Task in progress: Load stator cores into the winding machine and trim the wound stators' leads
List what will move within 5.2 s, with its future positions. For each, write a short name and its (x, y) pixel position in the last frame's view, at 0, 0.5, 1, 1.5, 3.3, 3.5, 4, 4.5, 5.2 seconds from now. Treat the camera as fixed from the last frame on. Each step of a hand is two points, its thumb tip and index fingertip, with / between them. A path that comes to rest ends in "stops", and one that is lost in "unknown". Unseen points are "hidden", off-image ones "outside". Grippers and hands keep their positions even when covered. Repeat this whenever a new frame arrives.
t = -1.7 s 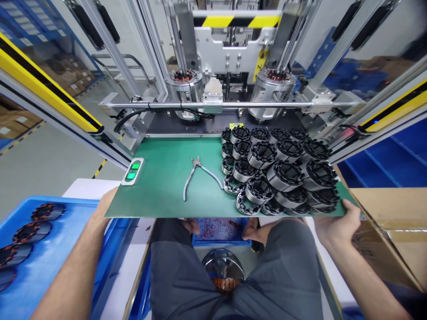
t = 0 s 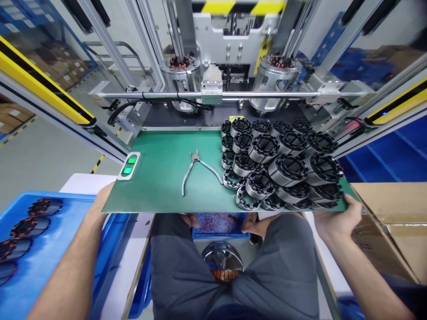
right hand: (345, 195)/(341, 190) (345, 194)/(338, 184) (344, 194)/(335, 183) (344, 195)/(338, 181) (344, 194)/(336, 184) (344, 194)/(336, 184) (344, 194)/(336, 184) (345, 195)/(336, 182) (345, 194)/(339, 184)

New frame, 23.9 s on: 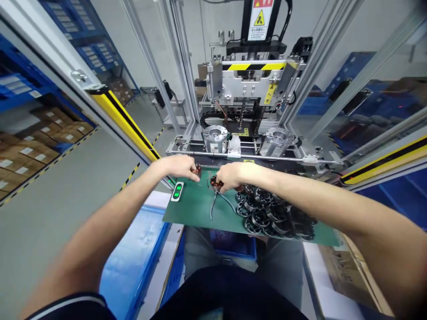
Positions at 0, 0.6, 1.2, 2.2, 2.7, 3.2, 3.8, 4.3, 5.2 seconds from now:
copper-wound stator: (205, 156) (189, 185) stops
copper-wound stator: (216, 183) (200, 187) (204, 187) stops
bare silver and black stator core: (278, 210) (278, 210) (278, 210) (279, 235) (281, 256) (277, 257) (275, 259) (267, 244) (232, 218)
bare silver and black stator core: (298, 214) (298, 214) (298, 214) (332, 239) (320, 248) (306, 245) (306, 251) (282, 227) (285, 125)
right hand: (224, 194)/(225, 191) (202, 195)/(203, 188) (291, 231)/(289, 224) (340, 258)/(319, 211) (326, 272)/(309, 229) (305, 273)/(313, 237) (308, 283)/(314, 246) (283, 229)/(268, 218) (278, 133)/(283, 119)

